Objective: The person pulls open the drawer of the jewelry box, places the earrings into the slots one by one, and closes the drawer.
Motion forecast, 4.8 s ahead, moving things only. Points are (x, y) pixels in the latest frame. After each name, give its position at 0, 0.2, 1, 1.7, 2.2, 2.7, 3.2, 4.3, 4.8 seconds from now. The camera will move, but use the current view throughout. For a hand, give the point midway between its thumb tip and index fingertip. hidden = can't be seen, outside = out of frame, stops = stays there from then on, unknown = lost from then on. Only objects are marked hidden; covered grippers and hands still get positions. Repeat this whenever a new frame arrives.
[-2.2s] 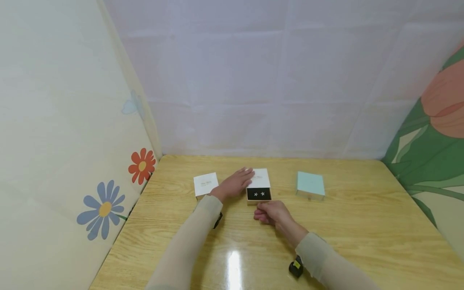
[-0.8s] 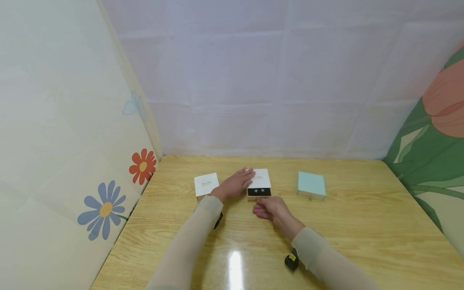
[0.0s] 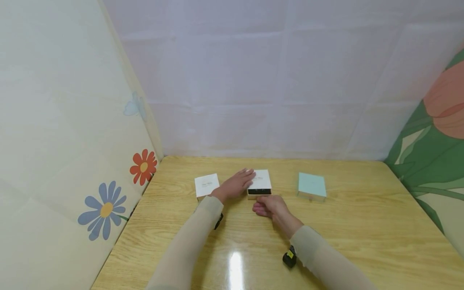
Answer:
right hand: (262, 201) (261, 201) (260, 198) (260, 197) (260, 196) (259, 195) (260, 196) (239, 199) (226, 201)

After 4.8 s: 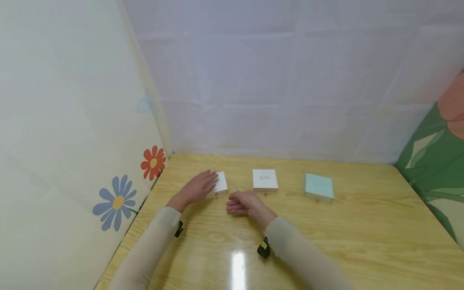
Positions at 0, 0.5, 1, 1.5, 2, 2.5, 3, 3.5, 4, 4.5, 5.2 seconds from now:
right hand: (232, 199) (226, 200) (220, 201) (218, 198) (217, 197) (217, 199) (217, 201) (217, 204) (218, 205) (218, 207) (218, 210)

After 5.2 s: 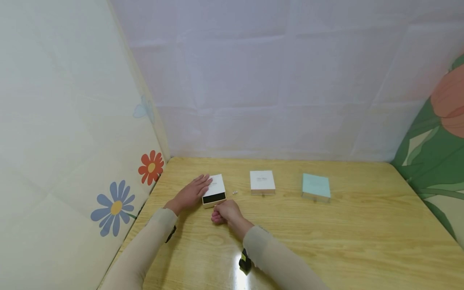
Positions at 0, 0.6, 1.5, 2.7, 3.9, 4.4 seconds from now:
right hand: (216, 212) (217, 215) (217, 218) (237, 214) (241, 195) (239, 193)

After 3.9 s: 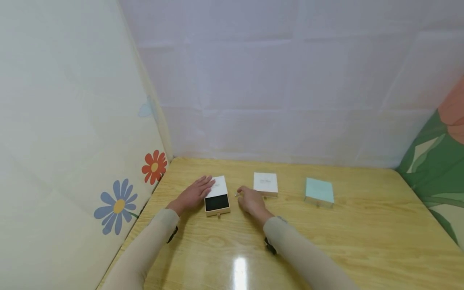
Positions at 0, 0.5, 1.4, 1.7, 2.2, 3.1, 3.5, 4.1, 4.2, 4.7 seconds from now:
small silver stud earring: (239, 193) (239, 194) (239, 194) (239, 194) (235, 193) (230, 193) (226, 194) (222, 197) stops
right hand: (243, 197) (241, 195) (243, 199) (243, 201) (242, 197) (233, 196) (229, 197) (225, 201) stops

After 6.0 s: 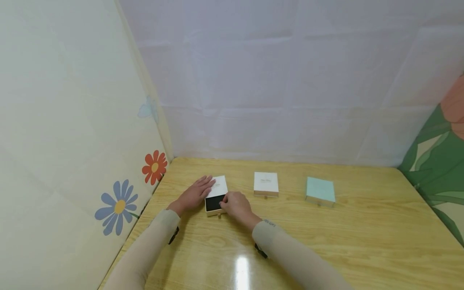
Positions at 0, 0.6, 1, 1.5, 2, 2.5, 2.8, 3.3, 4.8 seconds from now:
right hand: (224, 207) (224, 208) (224, 207) (226, 202) (234, 190) (237, 190) (240, 195) stops

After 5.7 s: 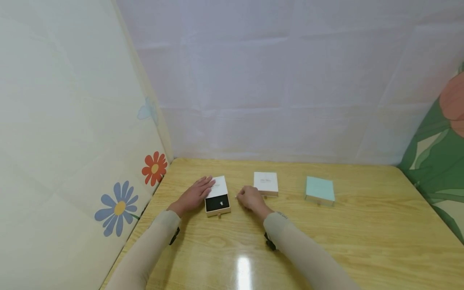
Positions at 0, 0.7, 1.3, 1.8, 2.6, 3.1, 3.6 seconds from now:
small silver stud earring: (236, 197) (234, 194) (230, 195) (224, 197) (216, 201) (214, 202) (213, 204)
right hand: (241, 200) (239, 199) (233, 199) (228, 201) (220, 204) stops

